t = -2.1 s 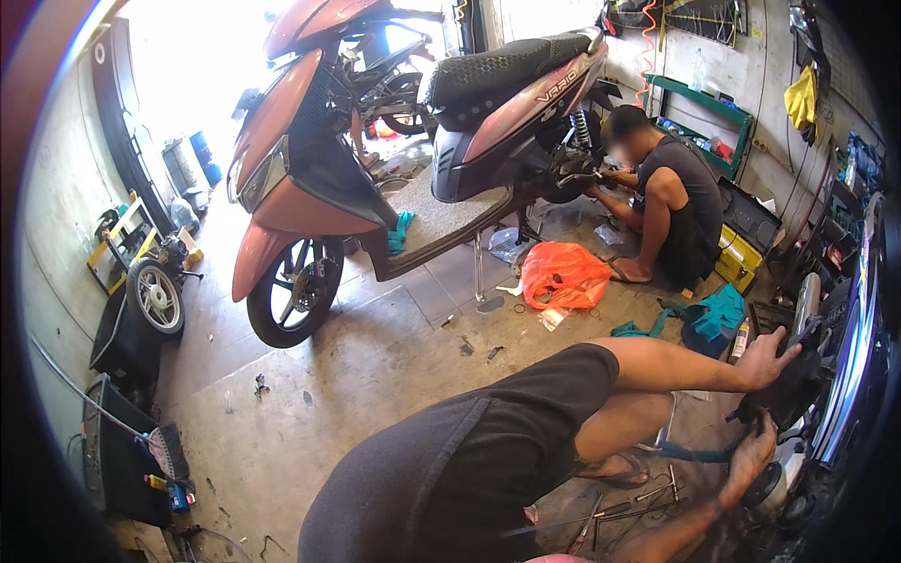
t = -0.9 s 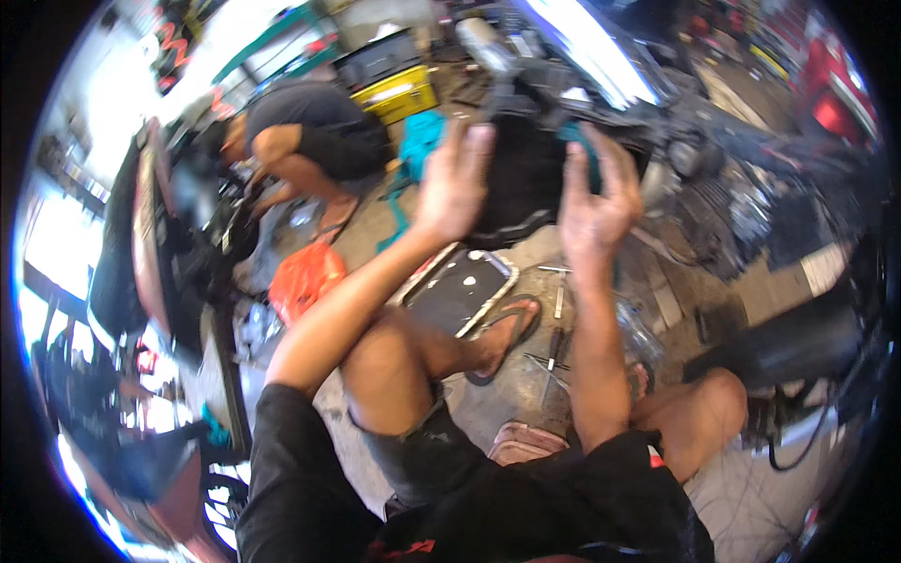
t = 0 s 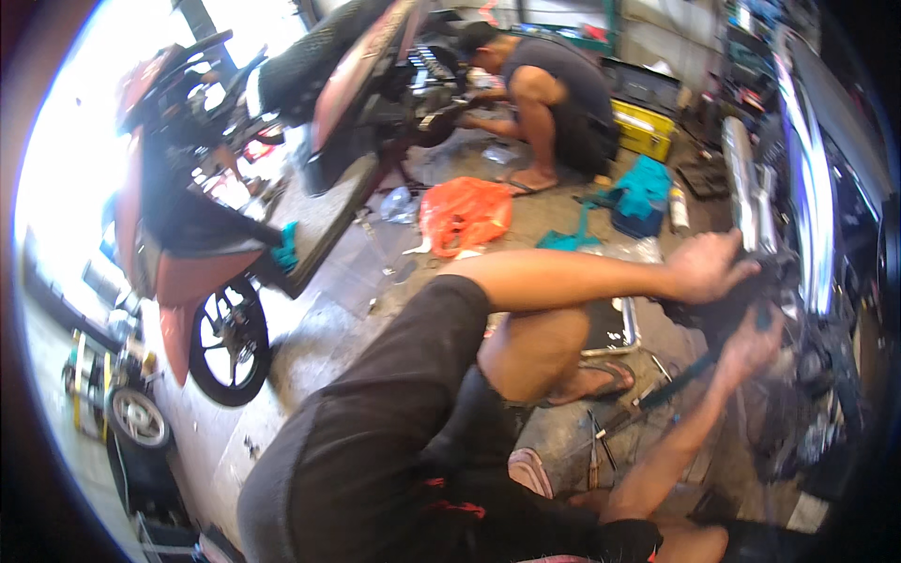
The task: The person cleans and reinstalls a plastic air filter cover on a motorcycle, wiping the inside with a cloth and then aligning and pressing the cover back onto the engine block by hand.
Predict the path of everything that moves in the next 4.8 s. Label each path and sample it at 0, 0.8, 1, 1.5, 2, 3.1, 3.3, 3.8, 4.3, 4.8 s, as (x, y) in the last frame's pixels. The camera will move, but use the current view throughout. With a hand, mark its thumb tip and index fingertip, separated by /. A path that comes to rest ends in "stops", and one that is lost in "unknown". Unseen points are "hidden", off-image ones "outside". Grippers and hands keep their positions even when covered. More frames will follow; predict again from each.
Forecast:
black plastic air filter cover: (726, 307) (719, 282) (715, 297) (723, 314) (750, 270) (750, 290) (748, 292) (766, 289) (759, 295) (744, 271)
teal wiping cloth: (753, 327) (732, 323) (737, 308) (749, 325) (701, 288) (761, 303) (755, 307) (743, 333) (733, 323) (838, 345)
left hand: (755, 272)/(733, 248) (742, 239)/(720, 226) (754, 257)/(733, 243) (766, 282)/(751, 264) (731, 205)/(712, 211) (751, 263)/(738, 244) (750, 272)/(740, 249) (744, 274)/(749, 239) (749, 258)/(746, 240) (739, 190)/(733, 193)
right hand: (757, 302)/(769, 306) (759, 287)/(764, 284) (748, 282)/(757, 271) (750, 290)/(762, 284) (708, 285)/(714, 274) (760, 303)/(778, 289) (757, 303)/(772, 292) (772, 307)/(763, 286) (752, 297)/(749, 275) (829, 357)/(862, 370)

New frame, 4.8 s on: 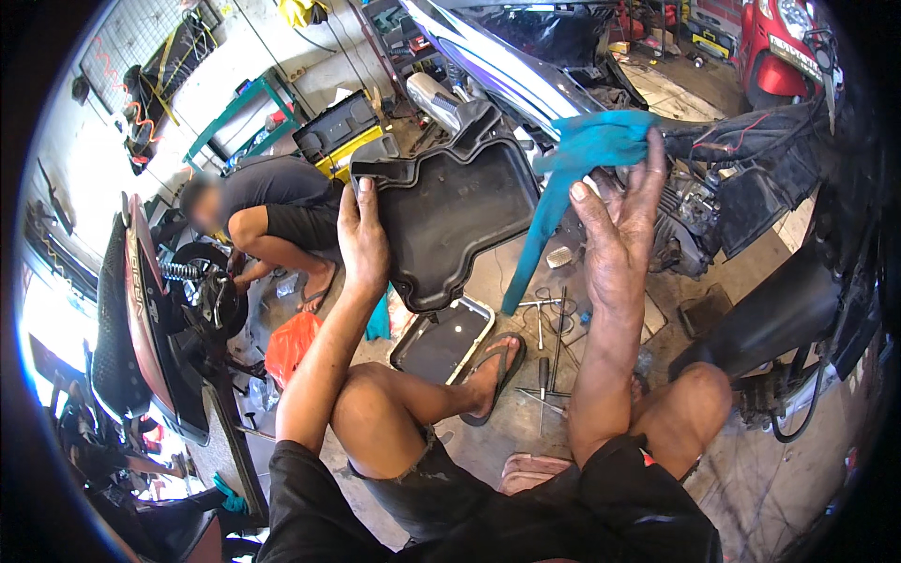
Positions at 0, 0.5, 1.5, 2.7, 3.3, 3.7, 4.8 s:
black plastic air filter cover: (448, 214) (449, 228) (460, 250) (445, 212) (463, 219) (502, 200) (505, 204)
teal wiping cloth: (580, 158) (598, 147) (549, 172) (509, 210) (514, 208) (540, 207) (597, 207)
left hand: (366, 179)/(381, 176) (380, 192)/(387, 192) (409, 193)/(420, 197) (370, 181)/(385, 178) (399, 183)/(408, 185) (470, 228)/(453, 208) (440, 149)/(444, 155)
right hand: (574, 185)/(645, 129) (565, 203)/(705, 154) (529, 197)/(617, 137) (506, 201)/(519, 182) (507, 194)/(524, 175) (513, 217)/(523, 198) (599, 193)/(619, 178)

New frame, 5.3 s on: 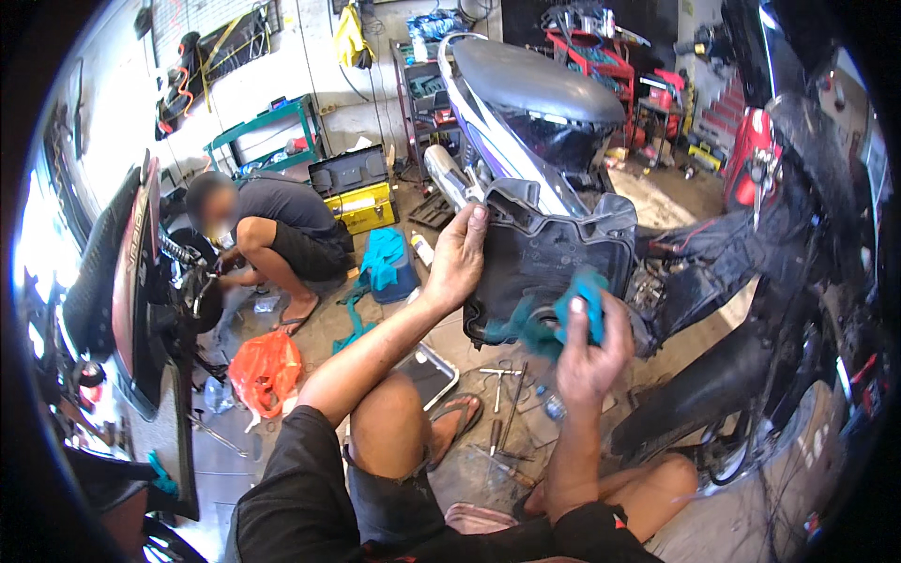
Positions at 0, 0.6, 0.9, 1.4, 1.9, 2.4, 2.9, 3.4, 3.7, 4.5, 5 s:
black plastic air filter cover: (542, 267) (576, 220) (525, 251) (425, 223) (397, 240) (415, 229) (431, 241) (451, 241) (454, 249) (473, 196) (445, 187)
teal wiping cloth: (570, 312) (696, 278) (519, 273) (460, 291) (423, 327) (420, 308) (534, 297) (591, 271) (615, 286) (567, 311) (511, 339)
left hand: (483, 209)/(494, 221) (450, 181)/(490, 199) (434, 217)/(470, 219) (403, 237)/(402, 226) (407, 264)/(381, 242) (386, 249)/(368, 220) (338, 229)/(363, 209) (338, 232)/(355, 213) (342, 236)/(363, 215) (350, 230)/(388, 198) (376, 222)/(420, 194)
right hand: (583, 298)/(595, 289) (663, 248)/(723, 176) (511, 266)/(512, 192) (443, 259)/(447, 211) (413, 281)/(413, 259) (404, 292)/(399, 239) (560, 259)/(556, 209) (633, 240)/(655, 187) (641, 246)/(685, 196) (551, 313)/(586, 246) (527, 334)/(524, 294)

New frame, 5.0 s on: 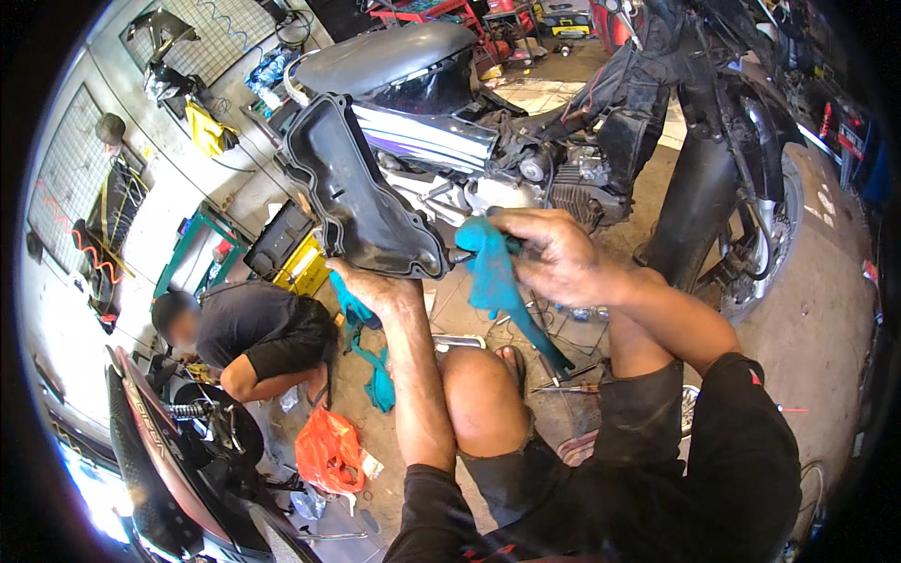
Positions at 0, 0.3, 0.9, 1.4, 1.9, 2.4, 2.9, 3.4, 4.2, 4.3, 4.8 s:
black plastic air filter cover: (359, 190) (380, 189) (369, 186) (381, 189) (395, 180) (397, 174) (419, 205) (527, 283) (595, 290) (596, 288) (622, 276)
teal wiping cloth: (493, 274) (524, 268) (506, 270) (525, 280) (546, 300) (534, 298) (556, 336) (601, 372) hidden hidden hidden
left hand: (322, 258)/(343, 210) (323, 264)/(341, 214) (308, 266)/(326, 214) (309, 268)/(331, 218) (315, 279)/(323, 237) (318, 268)/(331, 228) (341, 234)/(366, 211) (480, 256)/(477, 246) (503, 247)/(510, 243) (502, 246)/(507, 240) (558, 226)/(549, 224)
right hand: (503, 262)/(477, 229) (517, 263)/(496, 233) (513, 256)/(496, 231) (515, 276)/(496, 265) (515, 261)/(496, 274) (519, 285)/(509, 288) (558, 325)/(539, 312) (632, 353)/(608, 323) (660, 317)/(644, 218) (664, 312)/(647, 218) (673, 316)/(657, 238)

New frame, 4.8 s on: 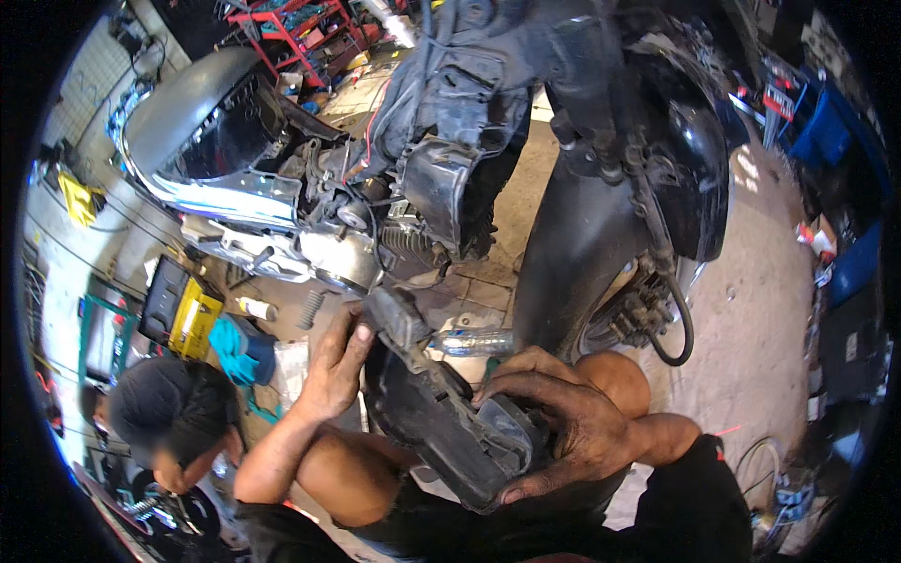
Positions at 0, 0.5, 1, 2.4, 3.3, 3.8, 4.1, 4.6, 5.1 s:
black plastic air filter cover: (448, 411) (490, 365) (511, 221) (512, 201) (519, 205) (538, 206) (513, 205) (525, 199) (522, 199)
motorcycle front fork, black fender and wheel assembly: (636, 218) (636, 218) (636, 218) (636, 218) (636, 218) (664, 202) (650, 193) (656, 209) (644, 221)
left hand: (366, 327)/(365, 310) (373, 360)/(375, 350) (347, 374)/(346, 369) (514, 281)/(486, 250) (505, 274)/(498, 242) (521, 271)/(509, 238) (494, 266)/(496, 233) (493, 254)/(495, 232) (491, 261)/(482, 223)
right hand: (507, 497)/(482, 387) (492, 441)/(521, 342) (475, 266)/(540, 192) (484, 208)/(542, 142) (734, 122)/(724, 93) (703, 62)/(701, 60) (703, 66)/(694, 67) (754, 98)/(746, 108) (689, 182)/(681, 154)

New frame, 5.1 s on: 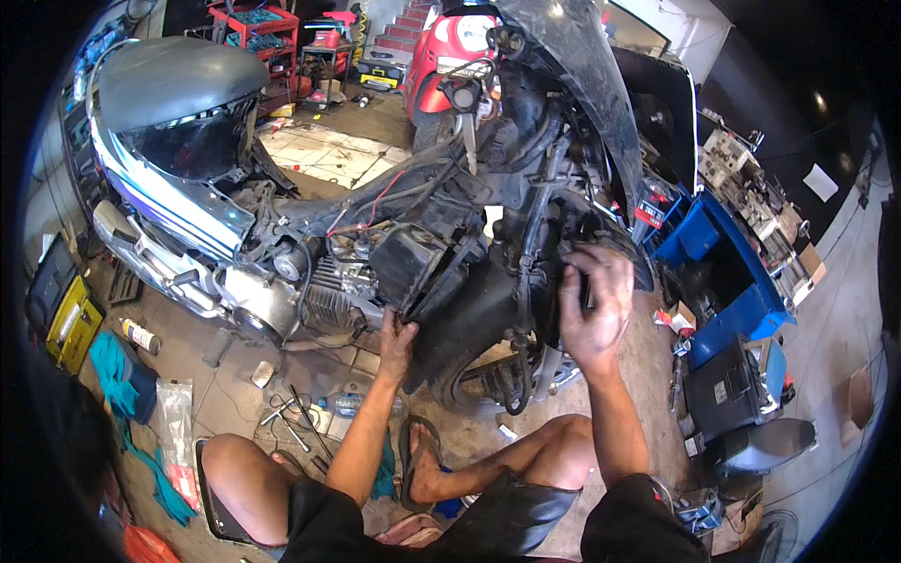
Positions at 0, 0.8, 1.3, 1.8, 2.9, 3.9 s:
black plastic air filter cover: (443, 279) (450, 280) (448, 283) (448, 281) (451, 286) (462, 299)
left hand: (415, 324)/(405, 294) (412, 326)/(405, 287) (406, 328)/(402, 298) (421, 322)/(412, 303) (430, 318)/(418, 307) (441, 330)/(419, 305)
right hand: (579, 271)/(577, 256) (491, 272)/(493, 222) (483, 283)/(486, 234) (490, 274)/(496, 221) (454, 274)/(504, 228) (457, 277)/(511, 237)

